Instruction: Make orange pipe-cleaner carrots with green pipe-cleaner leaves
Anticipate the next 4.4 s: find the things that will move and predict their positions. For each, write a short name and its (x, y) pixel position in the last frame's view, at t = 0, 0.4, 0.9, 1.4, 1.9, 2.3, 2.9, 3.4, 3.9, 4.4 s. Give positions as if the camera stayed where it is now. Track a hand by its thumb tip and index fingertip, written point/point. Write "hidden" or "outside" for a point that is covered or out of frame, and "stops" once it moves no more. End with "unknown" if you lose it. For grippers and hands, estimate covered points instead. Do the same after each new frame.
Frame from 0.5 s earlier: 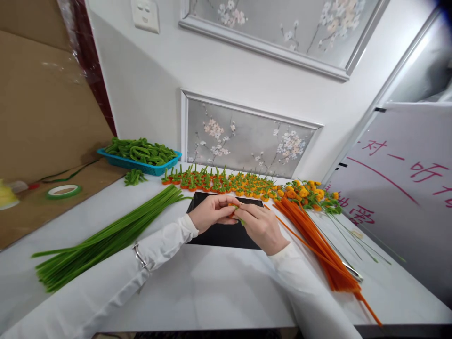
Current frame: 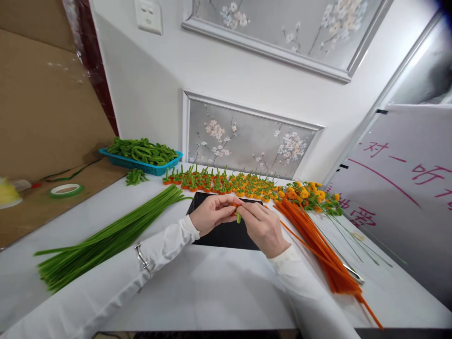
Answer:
left hand: (239, 209)/(243, 204) (237, 204)/(239, 206) (239, 210)/(242, 209) (238, 208)/(240, 211) (241, 213)/(243, 207) (237, 216)/(246, 214) (241, 212)/(246, 203) (239, 215)/(242, 185) (239, 209)/(239, 195) (239, 207)/(241, 207)
right hand: (244, 212)/(236, 211) (245, 212)/(236, 210) (243, 212)/(239, 214) (244, 213)/(235, 214) (245, 209)/(241, 213) (241, 207)/(240, 212) (246, 208)/(240, 210) (243, 210)/(246, 209) (246, 204)/(247, 197) (239, 209)/(239, 208)

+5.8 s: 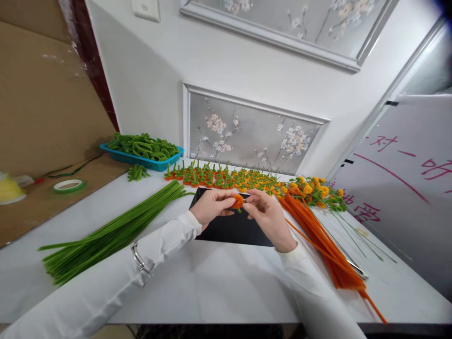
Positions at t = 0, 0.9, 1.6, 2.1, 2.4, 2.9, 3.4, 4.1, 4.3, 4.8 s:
left hand: (241, 201)/(241, 198) (239, 206)/(241, 204) (243, 211)/(245, 196) (240, 217)/(247, 204) (243, 212)/(247, 198) (243, 212)/(248, 201) (245, 210)/(243, 199) (244, 205)/(245, 199) (243, 205)/(248, 203) (242, 206)/(247, 209)
right hand: (245, 204)/(245, 192) (238, 207)/(239, 203) (249, 206)/(242, 199) (245, 213)/(240, 211) (249, 207)/(248, 203) (246, 209)/(248, 205) stops

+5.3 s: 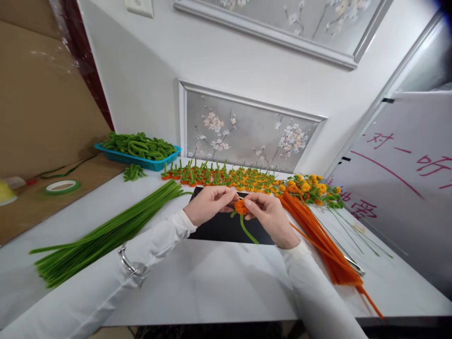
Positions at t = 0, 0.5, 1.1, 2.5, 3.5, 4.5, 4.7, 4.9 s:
left hand: (239, 196)/(240, 201) (239, 199)/(237, 196) (242, 209)/(245, 197) (240, 205)/(239, 192) (241, 199)/(244, 200) (242, 199)/(244, 202) (242, 199)/(245, 201) (245, 202)/(247, 201)
right hand: (245, 201)/(243, 203) (239, 211)/(237, 195) (244, 210)/(237, 199) (245, 207)/(242, 193) (247, 205)/(243, 191) (247, 206)/(243, 199) (248, 204)/(243, 197) (248, 203)/(244, 194)

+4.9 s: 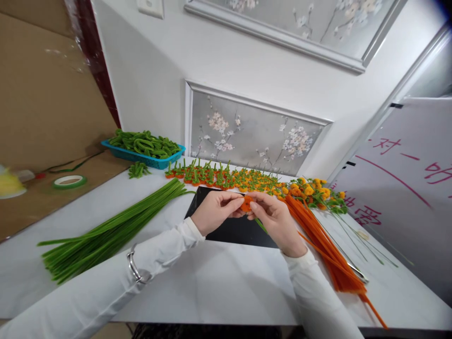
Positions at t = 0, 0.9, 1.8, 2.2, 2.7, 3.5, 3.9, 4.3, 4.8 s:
right hand: (252, 205)/(248, 195) (252, 208)/(247, 203) (251, 208)/(247, 204) (250, 209)/(247, 204) (250, 209)/(246, 206) (249, 207)/(247, 199) (252, 203)/(248, 198) (256, 202)/(253, 205) (248, 207)/(248, 206)

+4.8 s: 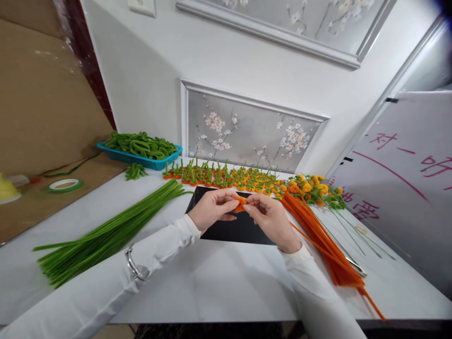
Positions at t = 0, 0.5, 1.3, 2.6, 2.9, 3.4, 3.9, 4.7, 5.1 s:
left hand: (243, 203)/(241, 200) (236, 205)/(246, 199) (237, 206)/(244, 205) (244, 203)/(241, 193) (245, 210)/(247, 192) (243, 207)/(245, 195) (242, 204)/(238, 203) (237, 195)/(242, 192) (237, 194)/(240, 188)
right hand: (246, 206)/(246, 204) (244, 208)/(245, 199) (246, 213)/(246, 202) (247, 209)/(243, 192) (250, 207)/(246, 194) (248, 212)/(246, 199) (249, 208)/(250, 197) (248, 204)/(242, 194) (250, 203)/(243, 203)

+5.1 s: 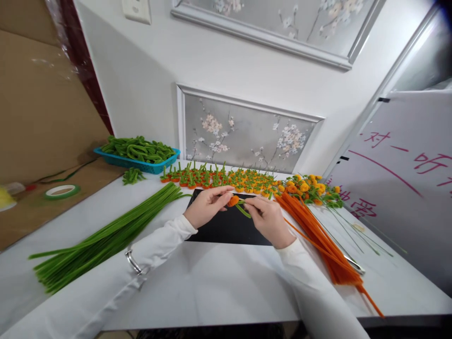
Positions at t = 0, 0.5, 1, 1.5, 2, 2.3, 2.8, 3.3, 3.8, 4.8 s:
orange pipe-cleaner carrot with green stem: (234, 201) (233, 205) (236, 207) (232, 215) (232, 222) (233, 218) (238, 218) (235, 218) (235, 217) (234, 212)
left hand: (234, 196)/(237, 190) (237, 201)/(237, 201) (236, 207)/(239, 202) (238, 207)/(242, 204) (238, 217)/(241, 222) (236, 214)/(242, 210) (236, 212)/(247, 206) (239, 216)/(244, 217) (241, 217)/(244, 215) (239, 206)/(238, 207)
right hand: (247, 205)/(240, 204) (243, 205)/(237, 204) (240, 210)/(237, 211) (234, 210)/(237, 210) (237, 215)/(232, 222) (242, 210)/(240, 215) (238, 211)/(238, 222) (244, 212)/(237, 215) (243, 211)/(236, 216) (238, 215)/(234, 212)

